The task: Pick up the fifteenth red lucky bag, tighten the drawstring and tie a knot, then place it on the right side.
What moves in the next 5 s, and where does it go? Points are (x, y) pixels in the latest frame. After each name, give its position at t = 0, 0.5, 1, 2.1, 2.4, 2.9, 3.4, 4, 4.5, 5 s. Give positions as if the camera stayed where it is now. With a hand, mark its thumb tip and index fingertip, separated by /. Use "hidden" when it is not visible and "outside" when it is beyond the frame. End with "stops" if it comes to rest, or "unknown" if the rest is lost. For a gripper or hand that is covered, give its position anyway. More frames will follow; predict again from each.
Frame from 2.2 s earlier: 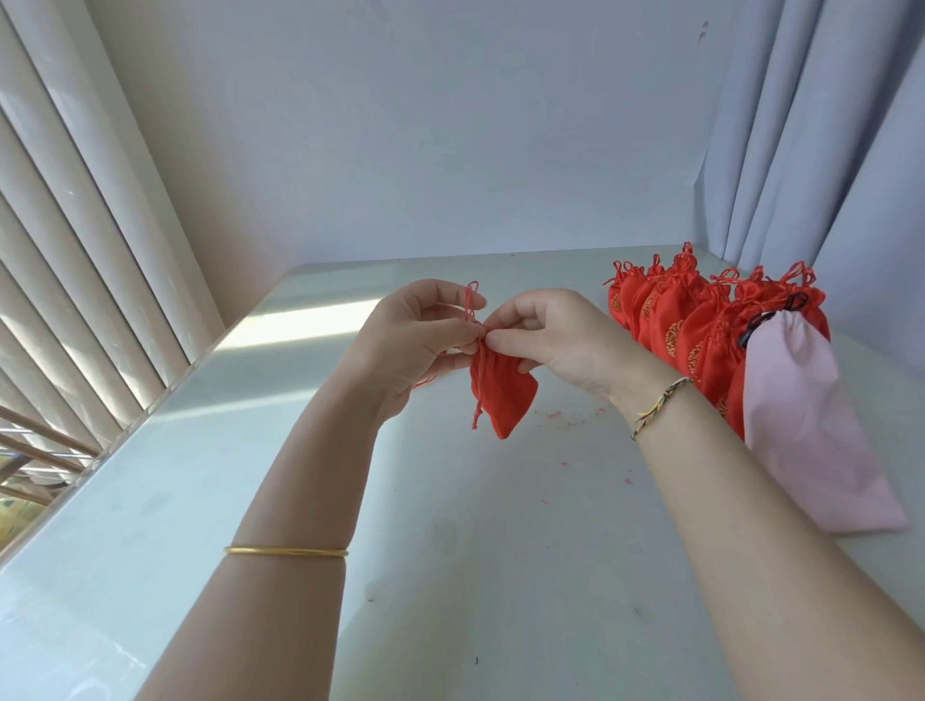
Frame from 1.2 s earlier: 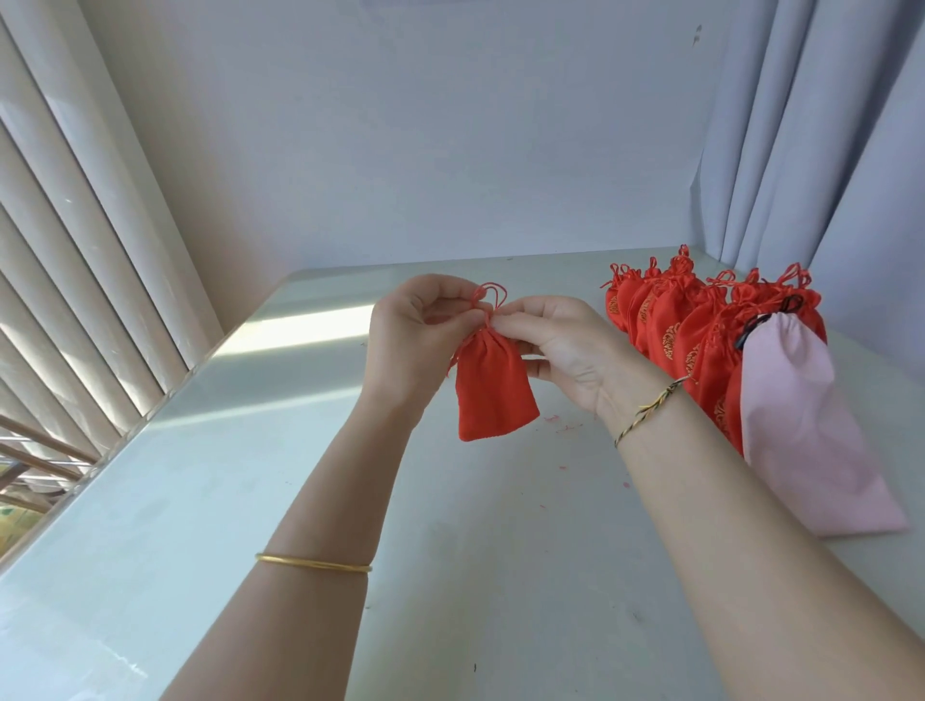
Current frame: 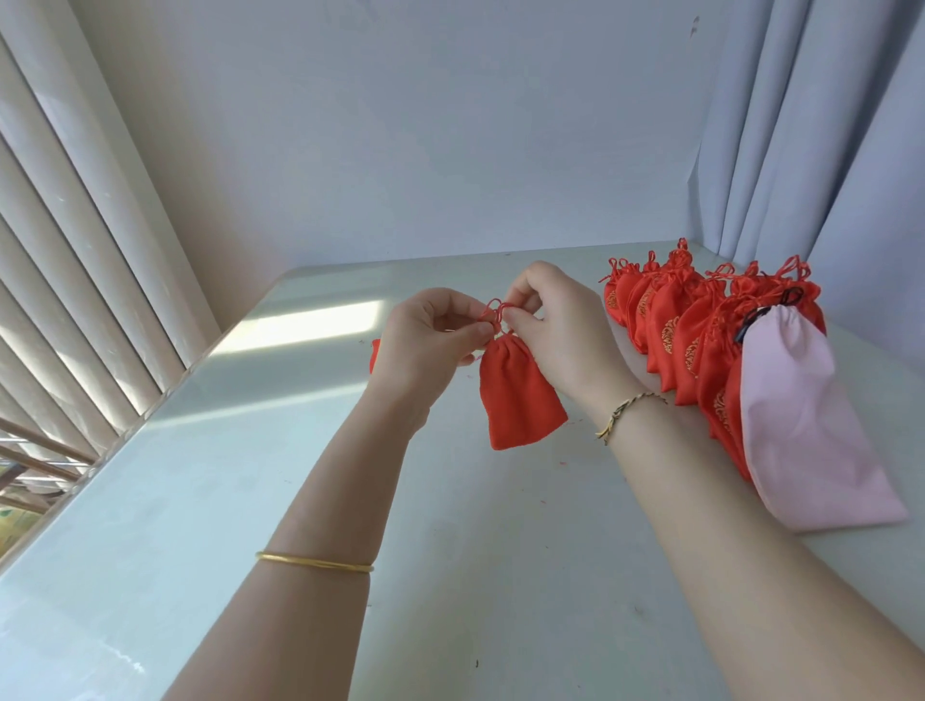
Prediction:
small red drawstring bag: (517, 395) (487, 356) (471, 379) (480, 403) (474, 403) (459, 394) (472, 386) (489, 372) (469, 361) (500, 375)
left hand: (489, 332)/(490, 321) (437, 308)/(446, 310) (447, 295)/(448, 298) (468, 313)/(466, 327) (455, 311)/(457, 323) (454, 313)/(454, 316) (459, 325)/(453, 299) (468, 312)/(475, 310) (445, 317)/(444, 326) (476, 343)/(466, 354)
right hand: (508, 309)/(506, 307) (540, 323)/(542, 326) (525, 322)/(527, 319) (493, 321)/(482, 315) (459, 340)/(466, 325) (453, 333)/(461, 337) (478, 320)/(471, 331) (480, 311)/(495, 324) (498, 317)/(502, 318) (497, 320)/(485, 323)

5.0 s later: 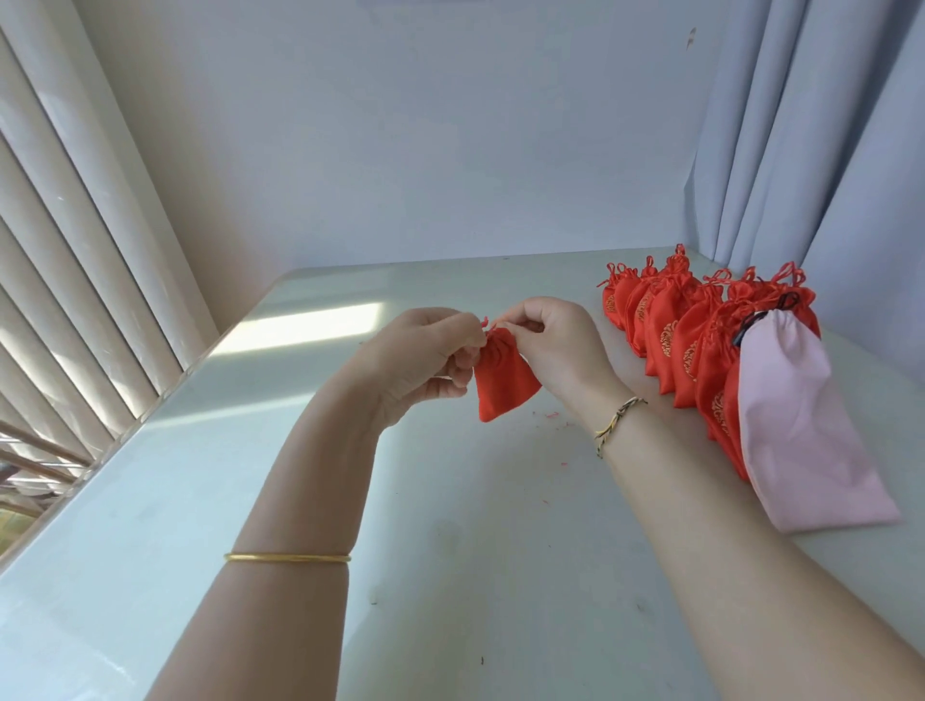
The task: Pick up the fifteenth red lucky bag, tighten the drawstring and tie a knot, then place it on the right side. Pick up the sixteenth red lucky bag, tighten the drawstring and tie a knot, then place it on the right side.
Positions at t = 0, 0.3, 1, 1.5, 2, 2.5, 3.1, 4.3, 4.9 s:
small red drawstring bag: (503, 376) (545, 363) (818, 487) (840, 511) (822, 474) stops
small red drawstring bag: hidden hidden (457, 387) (457, 387) (415, 361) (458, 367) (493, 401) (507, 448) (513, 450)
left hand: (480, 343)/(471, 354) (513, 324)/(509, 336) (773, 473)/(777, 484) (684, 460)/(702, 452) (436, 390)/(442, 352) (430, 354)/(437, 362) (453, 354)/(443, 374) (509, 391)/(524, 383) (514, 372)/(512, 382)
right hand: (500, 322)/(488, 325) (564, 319)/(551, 330) (812, 466)/(839, 451) (811, 419)/(821, 418) (530, 396)/(521, 382) (531, 386)/(522, 342) (543, 363)/(529, 359) (510, 351)/(515, 329) (520, 362)/(510, 356)

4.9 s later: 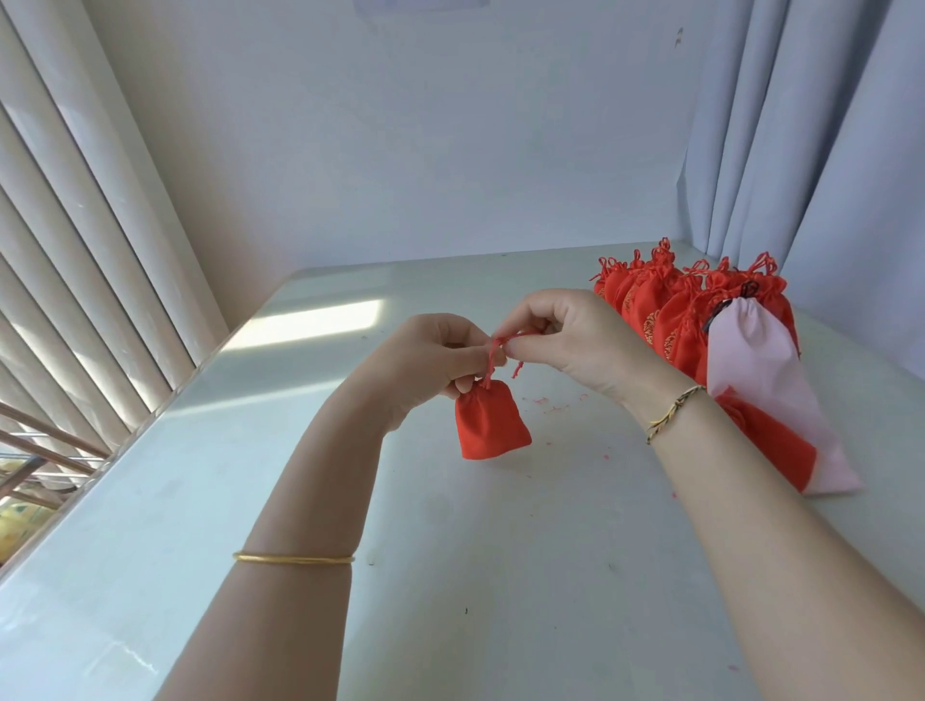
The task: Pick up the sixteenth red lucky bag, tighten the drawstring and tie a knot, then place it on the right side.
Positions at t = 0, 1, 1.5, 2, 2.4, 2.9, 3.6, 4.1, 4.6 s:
small red drawstring bag: (490, 422) (481, 368) (500, 390) (495, 372) (497, 374) (494, 370) (489, 362) (495, 339) (480, 410)
left hand: (498, 358)/(497, 367) (463, 333)/(463, 324) (481, 341)/(479, 322) (474, 314)/(487, 283) (484, 309)/(486, 275) (484, 301)/(506, 290) (489, 306)/(505, 293) (478, 298)/(484, 299) (464, 350)/(453, 349)
right hand: (503, 349)/(494, 343) (513, 376)/(518, 387) (491, 355)/(494, 350) (489, 332)/(498, 332) (491, 326)/(508, 329) (495, 303)/(487, 310) (526, 298)/(569, 325) (560, 319)/(564, 316) (519, 310)/(552, 323)

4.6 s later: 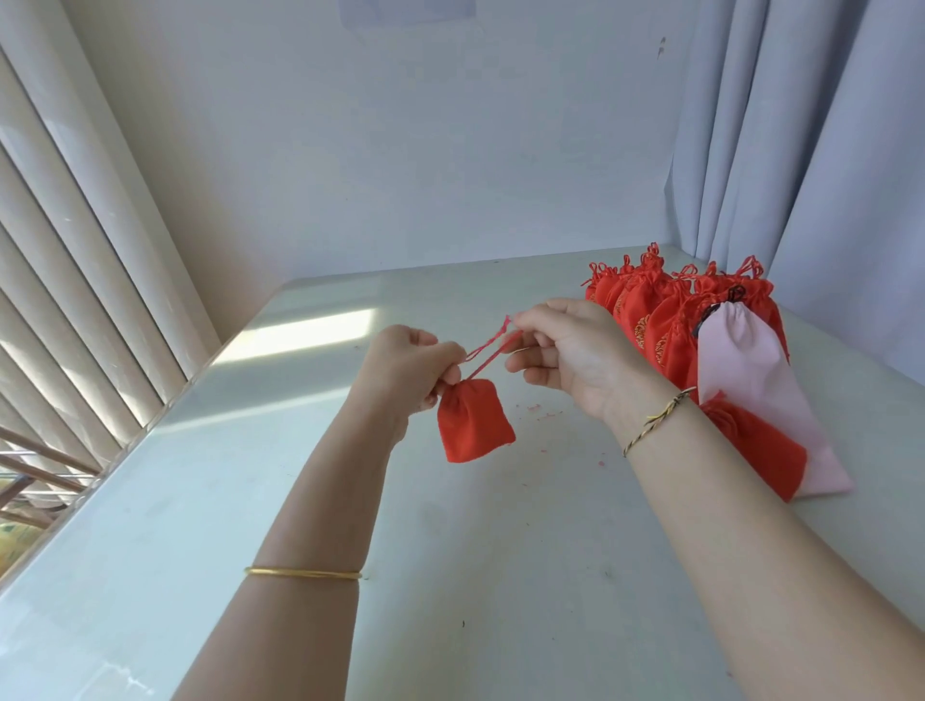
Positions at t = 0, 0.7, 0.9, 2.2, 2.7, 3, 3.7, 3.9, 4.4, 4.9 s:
small red drawstring bag: (473, 421) (495, 424) (485, 422) (499, 411) (481, 394) (481, 396) (502, 379) (509, 371) (738, 451) (771, 458)
left hand: (456, 359)/(446, 359) (491, 344)/(490, 365) (487, 335)/(483, 353) (485, 351)/(477, 337) (478, 330)/(490, 325) (480, 327)/(489, 320) (457, 312)/(461, 321) (476, 314)/(483, 320) (640, 379)/(647, 385) (742, 459)/(728, 453)
right hand: (511, 319)/(543, 331) (505, 315)/(485, 336) (480, 365)/(473, 338) (490, 355)/(499, 353) (492, 333)/(499, 340) (490, 332)/(490, 331) (527, 329)/(521, 337) (543, 313)/(535, 320) (714, 400)/(720, 408) (790, 393)/(782, 398)

